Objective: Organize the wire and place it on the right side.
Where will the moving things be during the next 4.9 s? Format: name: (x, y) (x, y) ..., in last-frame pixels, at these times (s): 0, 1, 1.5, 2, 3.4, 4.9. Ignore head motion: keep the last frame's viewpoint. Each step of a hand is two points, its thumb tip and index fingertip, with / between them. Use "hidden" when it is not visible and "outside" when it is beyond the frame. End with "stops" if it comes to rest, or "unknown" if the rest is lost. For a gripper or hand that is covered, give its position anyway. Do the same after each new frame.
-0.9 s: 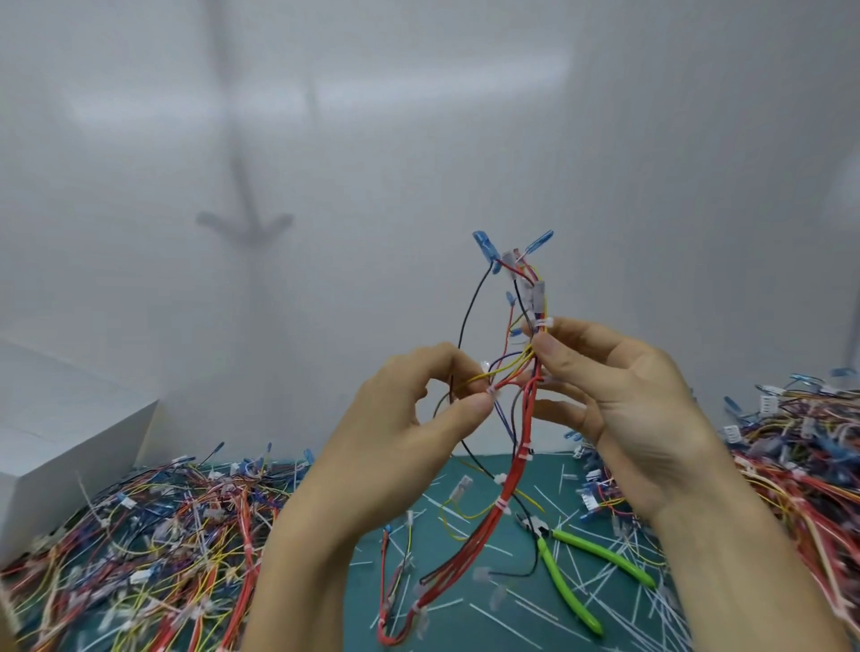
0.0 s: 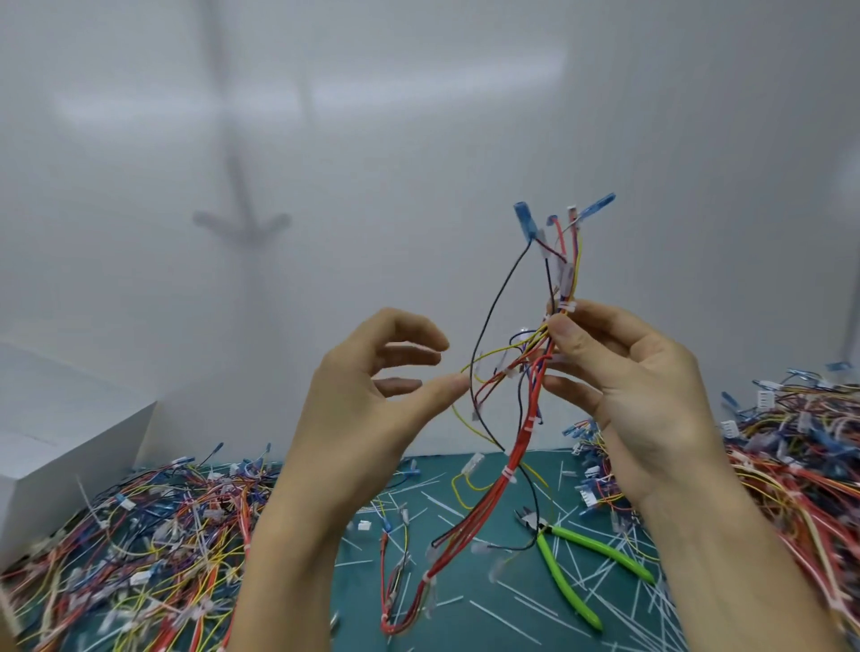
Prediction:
red multicolored wire harness: (521, 444) (443, 457) (442, 436) (484, 347) (479, 358) (504, 398)
left hand: (473, 382)/(454, 357) (427, 368)/(436, 355) (398, 333)/(408, 322) (415, 355)/(434, 355) (414, 396)/(445, 397) (498, 423)/(525, 396)
right hand: (557, 322)/(554, 308) (476, 409)/(466, 422) (446, 475)/(435, 467) (487, 372)/(471, 368) (558, 334)/(543, 326) (500, 340)/(491, 345)

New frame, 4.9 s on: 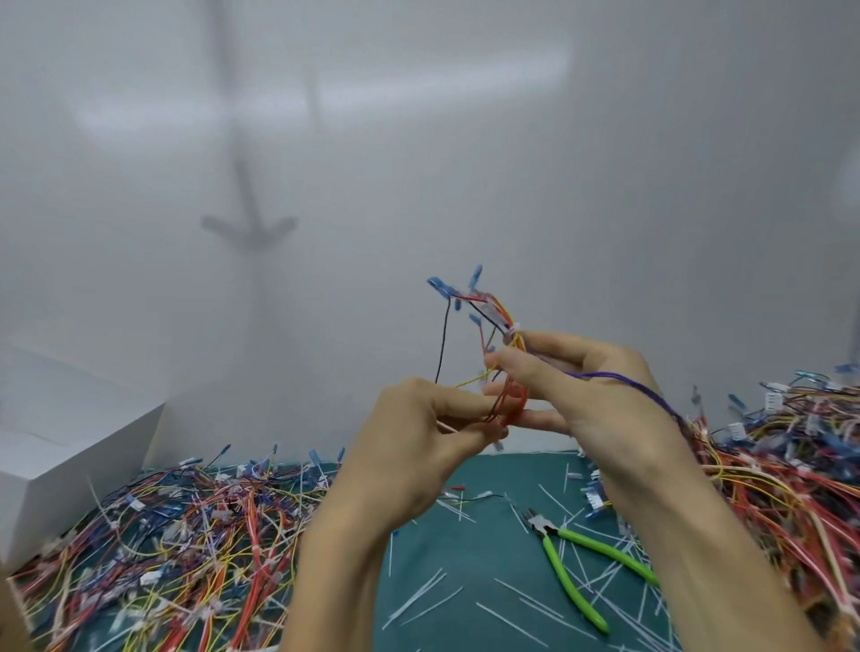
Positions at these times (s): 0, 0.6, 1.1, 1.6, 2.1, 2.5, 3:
red multicolored wire harness: (511, 401) (546, 432) (566, 420) (524, 368) (506, 382) (459, 425) (403, 444)
left hand: (505, 425)/(531, 399) (498, 498)/(492, 480) (478, 535)/(480, 502) (410, 427)/(425, 440) (414, 484)/(438, 469) (500, 401)/(494, 353) (384, 341)/(372, 315)
right hand: (506, 343)/(497, 348) (587, 313)/(558, 295) (618, 308)/(596, 291) (619, 313)/(593, 303) (594, 323)/(590, 300) (497, 349)/(488, 329) (460, 505)/(452, 455)

